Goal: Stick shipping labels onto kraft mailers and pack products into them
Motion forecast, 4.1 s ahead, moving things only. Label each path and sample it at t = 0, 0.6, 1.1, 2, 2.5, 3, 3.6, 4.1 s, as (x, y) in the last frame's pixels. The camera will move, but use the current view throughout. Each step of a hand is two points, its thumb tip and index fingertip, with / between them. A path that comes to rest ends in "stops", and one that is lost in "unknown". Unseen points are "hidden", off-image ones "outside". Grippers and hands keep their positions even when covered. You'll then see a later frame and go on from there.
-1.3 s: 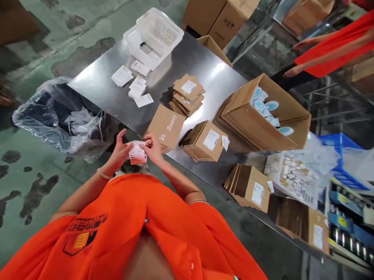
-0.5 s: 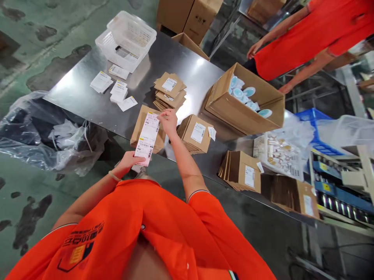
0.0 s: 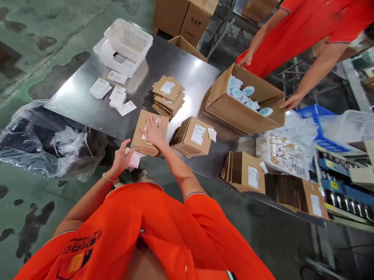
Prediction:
strip of shipping labels: (134, 159) (136, 153) (126, 161) (140, 168) (132, 159) (135, 160) (129, 162) (135, 168)
kraft mailer: (150, 131) (162, 107) (168, 92) (168, 92) (168, 92) (168, 92) hidden hidden
kraft mailer: hidden (150, 131) (150, 131) (150, 131) (150, 131) (153, 128) (169, 91) (169, 91)
white shipping label: (148, 131) (158, 112) (168, 92) (168, 92) (168, 92) (168, 92) hidden hidden
white shipping label: hidden hidden hidden (150, 131) (149, 131) (155, 129) (170, 91) (170, 91)
left hand: (132, 151)/(132, 146) (139, 158)/(137, 149) (125, 157)/(126, 155) (148, 164)/(144, 161) (133, 151)/(132, 146) (135, 150)/(137, 141) (126, 155)/(120, 144) (138, 165)/(135, 156)

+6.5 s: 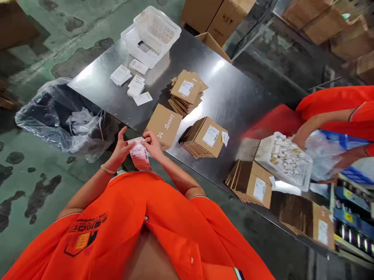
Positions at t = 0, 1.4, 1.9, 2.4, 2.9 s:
strip of shipping labels: (139, 154) (142, 148) (145, 147) (138, 151) (143, 153)
kraft mailer: (164, 125) (162, 125) (190, 98) (185, 73) (185, 73)
left hand: (135, 137)/(132, 131) (140, 142)/(140, 133) (148, 143)/(146, 143) (128, 128)/(125, 129) (146, 150)/(143, 143)
right hand: (137, 141)/(141, 139) (174, 125)/(180, 120) (199, 111)/(196, 110) (137, 148)/(141, 146) (143, 146)/(145, 146)

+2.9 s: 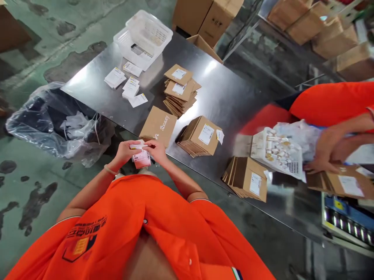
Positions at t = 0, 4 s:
left hand: (143, 151)/(140, 145) (72, 98)/(71, 91)
right hand: (140, 148)/(143, 147) (136, 154)/(136, 154)

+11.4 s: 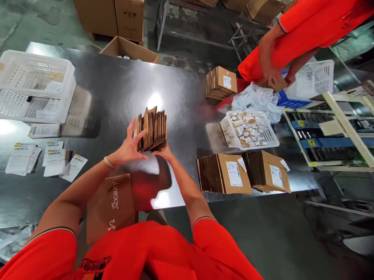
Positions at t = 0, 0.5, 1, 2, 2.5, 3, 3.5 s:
stack of labeled kraft mailers: (151, 130) (149, 130) (148, 136) (159, 143) (154, 142) (153, 142) (154, 149)
left hand: (147, 157)/(142, 128) (145, 151)/(137, 127) (144, 128)/(142, 127) (167, 157)/(154, 132) (151, 144)/(146, 135) (156, 151)/(148, 133) (154, 140)/(145, 131)

